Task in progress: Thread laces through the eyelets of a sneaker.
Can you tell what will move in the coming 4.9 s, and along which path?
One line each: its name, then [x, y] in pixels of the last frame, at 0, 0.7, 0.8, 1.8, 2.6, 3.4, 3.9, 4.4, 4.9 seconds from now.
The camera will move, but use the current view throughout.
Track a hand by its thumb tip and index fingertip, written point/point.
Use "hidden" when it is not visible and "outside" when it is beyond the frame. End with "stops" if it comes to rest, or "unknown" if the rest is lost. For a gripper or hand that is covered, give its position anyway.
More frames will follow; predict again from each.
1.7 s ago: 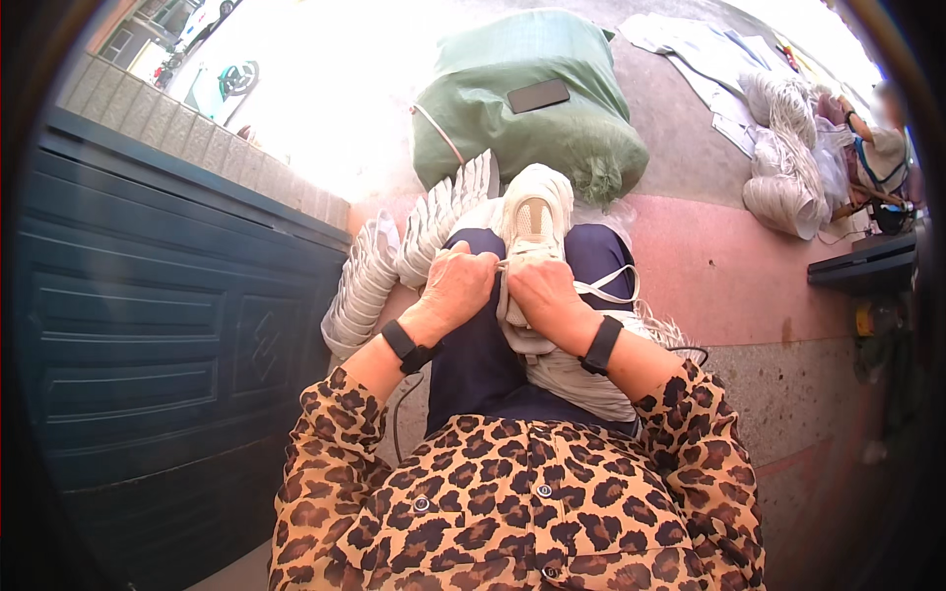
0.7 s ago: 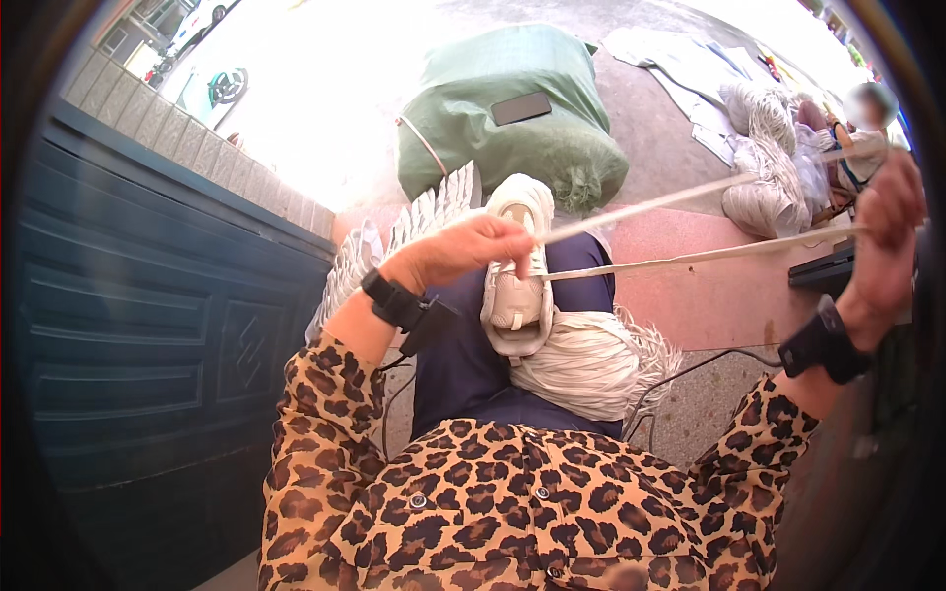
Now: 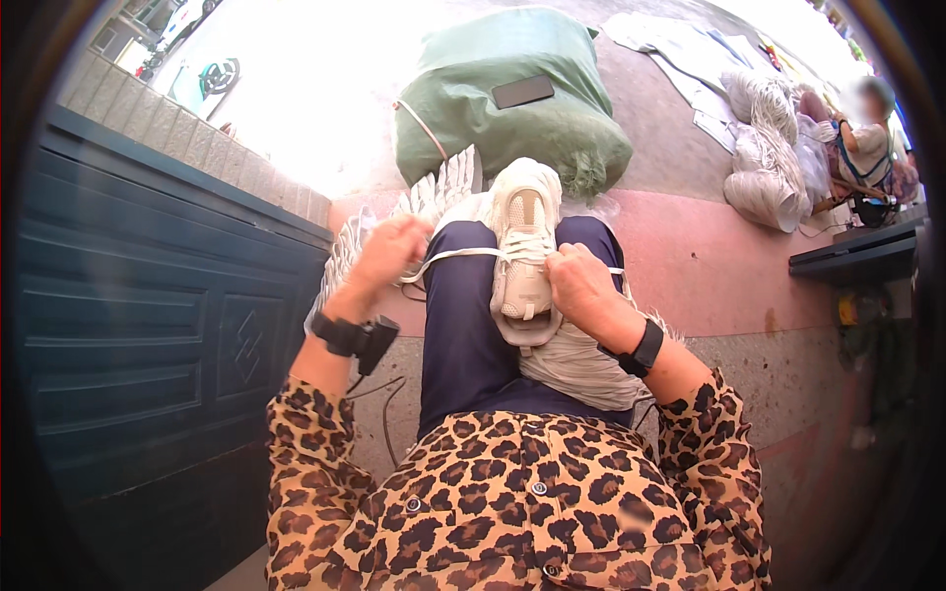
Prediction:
left hand: [419, 226]/[427, 227] [508, 266]/[511, 260] [508, 266]/[509, 261] [510, 255]/[517, 252] [518, 262]/[516, 264] [485, 236]/[486, 243] [295, 192]/[305, 190] [480, 264]/[479, 259] [488, 271]/[482, 271]
right hand: [553, 277]/[551, 274] [543, 272]/[542, 272] [549, 272]/[544, 265] [550, 255]/[543, 259] [510, 247]/[500, 239] [594, 257]/[592, 251] [749, 268]/[750, 267] [574, 277]/[574, 276] [565, 276]/[565, 266]

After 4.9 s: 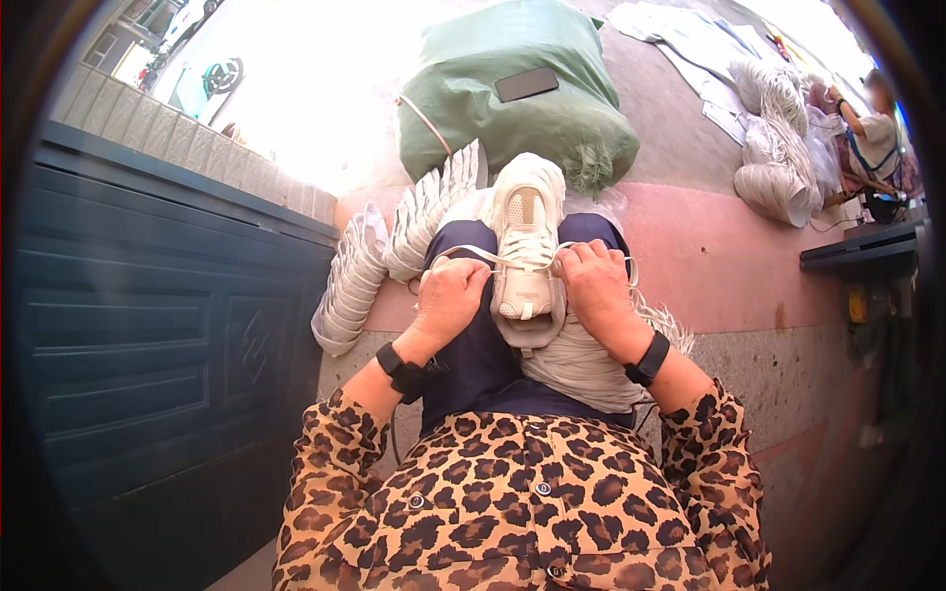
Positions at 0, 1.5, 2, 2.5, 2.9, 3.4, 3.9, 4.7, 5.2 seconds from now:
flat cream shoelace: [526, 256] [539, 255] [551, 251] [576, 273] [523, 249] [523, 249] [522, 256] stops
left hand: [485, 271]/[480, 270] [524, 267]/[515, 260] [543, 249]/[534, 244] [550, 240]/[550, 235] [484, 263]/[495, 235] [495, 243]/[493, 225] [490, 241]/[493, 226] [324, 131]/[331, 139] [477, 259]/[486, 266]
right hand: [563, 274]/[562, 264] [566, 275]/[570, 271] [566, 286]/[553, 276] [906, 207]/[899, 244] [512, 281]/[518, 277] [507, 288]/[510, 283] [578, 243]/[597, 256] [786, 144]/[783, 153] [520, 301]/[519, 294]

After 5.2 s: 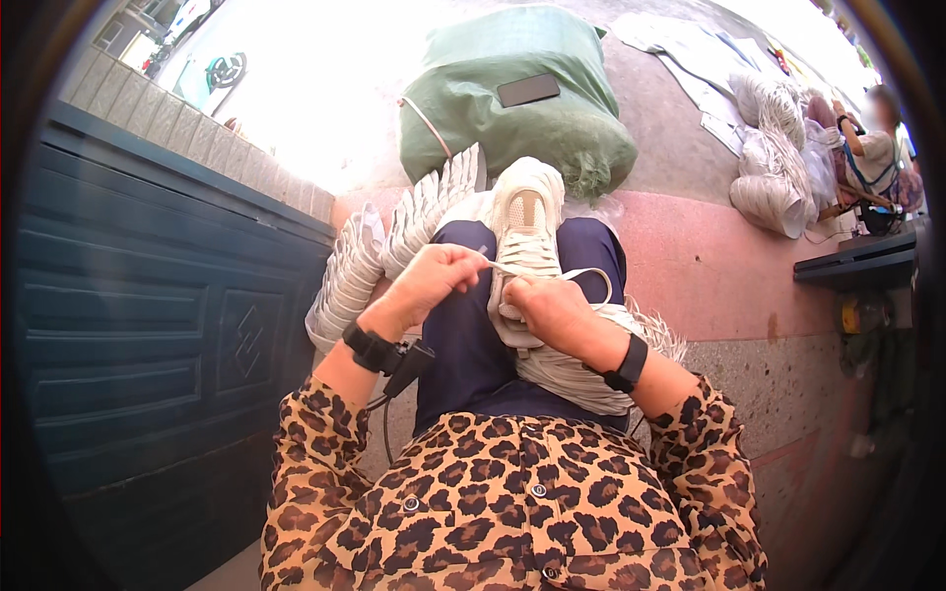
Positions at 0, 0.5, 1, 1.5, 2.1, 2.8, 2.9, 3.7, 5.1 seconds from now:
left hand: [479, 260]/[487, 268] [485, 283]/[481, 284] [503, 294]/[489, 285] [520, 280]/[515, 272] [546, 242]/[542, 237] [502, 250]/[490, 252] [504, 261]/[493, 268] [469, 274]/[470, 261] [393, 168]/[414, 174]
right hand: [520, 303]/[519, 296] [574, 300]/[573, 298] [565, 280]/[564, 275] [566, 292]/[574, 287] [562, 292]/[551, 279] [586, 257]/[583, 259] [550, 305]/[553, 306] [505, 295]/[511, 288] [600, 270]/[590, 270]

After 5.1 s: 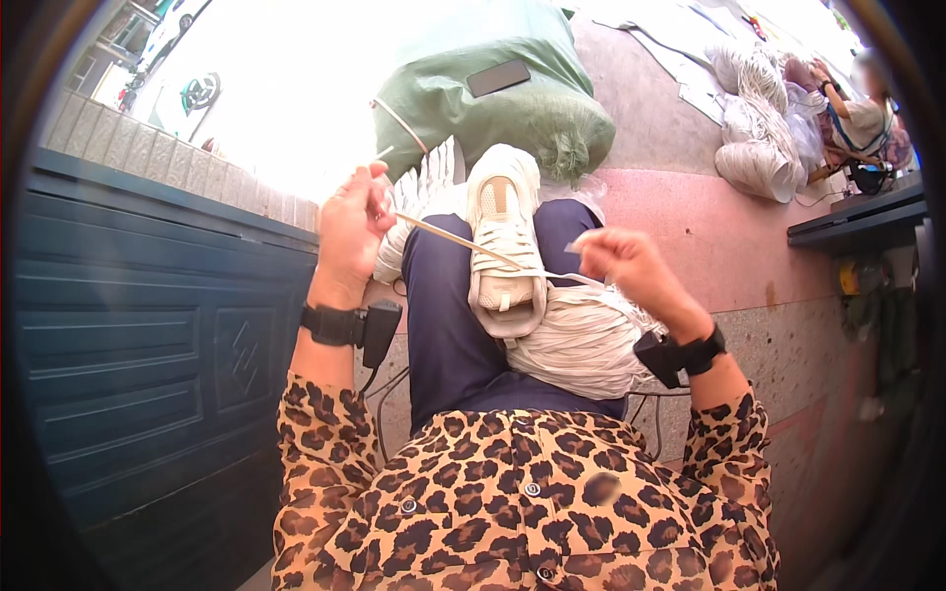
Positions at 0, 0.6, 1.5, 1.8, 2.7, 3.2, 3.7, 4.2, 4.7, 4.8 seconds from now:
stack of cream sneaker uppers with laced top: [506, 242] [506, 243] [505, 239] [508, 239] [506, 241] [461, 226] [472, 229] [464, 227] [448, 223] [437, 220]
flat cream shoelace: [506, 251] [508, 255] [493, 254] [498, 252] [506, 232] stops
left hand: [362, 170]/[384, 173] [459, 281]/[461, 277] [479, 288]/[477, 273] [476, 292]/[481, 282] [517, 343]/[518, 325] [434, 293]/[436, 275] [487, 336]/[490, 300] [461, 324]/[454, 289] [418, 320]/[411, 286] [407, 315]/[399, 282]
right hand: [584, 252]/[574, 254] [543, 276]/[544, 274] [545, 286]/[543, 268] [550, 286]/[546, 279] [599, 251]/[605, 233] [526, 292]/[542, 260] [533, 264]/[530, 251] [507, 237]/[522, 237] [472, 243]/[487, 240] [456, 227]/[462, 223]

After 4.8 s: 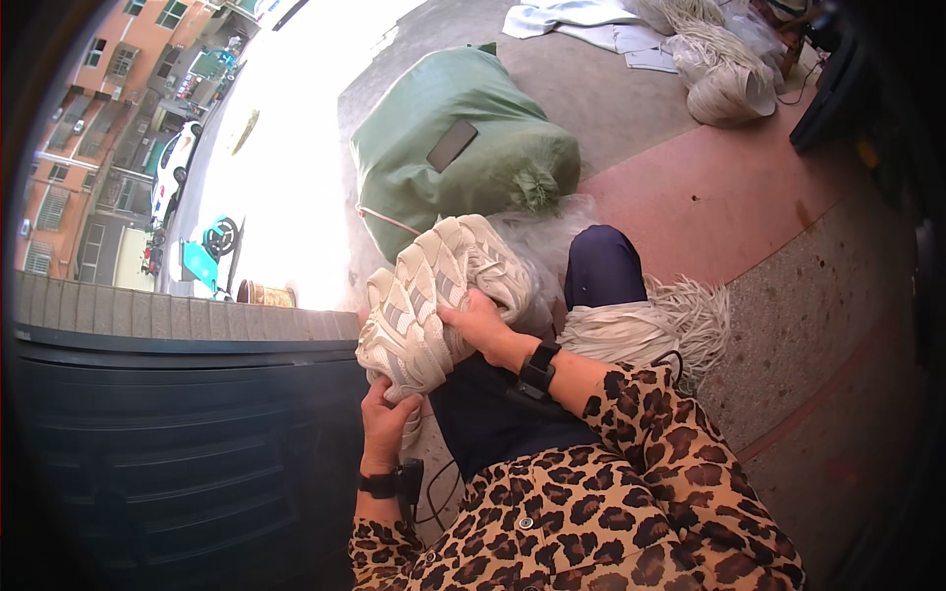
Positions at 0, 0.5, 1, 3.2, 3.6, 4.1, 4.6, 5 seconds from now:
stack of cream sneaker uppers with laced top: [426, 307] [466, 285] [462, 276] hidden hidden hidden hidden hidden
cream sneaker upper: [494, 273] [544, 197] [531, 266] [452, 327] stops
flat cream shoelace: hidden hidden hidden hidden [558, 354] [539, 300] [582, 155] [480, 303]
left hand: [418, 397]/[407, 371] [504, 355]/[493, 328] [520, 348]/[511, 324] [467, 351]/[462, 335] [545, 371]/[544, 365] [538, 313]/[536, 315] [473, 286]/[492, 299] [489, 309]/[495, 326]
right hand: [440, 309]/[450, 300] [629, 214]/[596, 198] [609, 250]/[578, 239] [531, 325]/[526, 305] [580, 362]/[578, 353] [557, 289]/[541, 280] unknown

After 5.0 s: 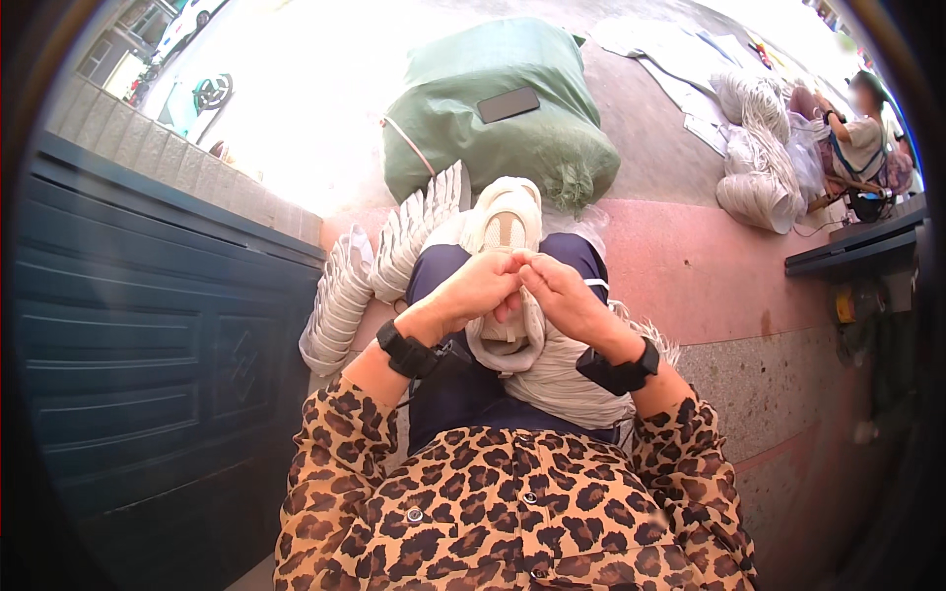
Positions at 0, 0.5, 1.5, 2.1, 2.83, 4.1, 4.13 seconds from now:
flat cream shoelace: [520, 266] [521, 260] [503, 258] [506, 262] [490, 254] [589, 318] [595, 320]
left hand: [527, 275]/[524, 294] [499, 254]/[494, 253] [487, 264]/[490, 259] [495, 270]/[489, 264] [151, 205]/[146, 211] [285, 105]/[292, 81] [342, 115]/[349, 94]
right hand: [525, 269]/[515, 262] [534, 265]/[537, 266] [513, 266]/[511, 262] [518, 263]/[511, 246] [660, 298]/[655, 287] [790, 343]/[782, 334] [782, 346]/[773, 337]

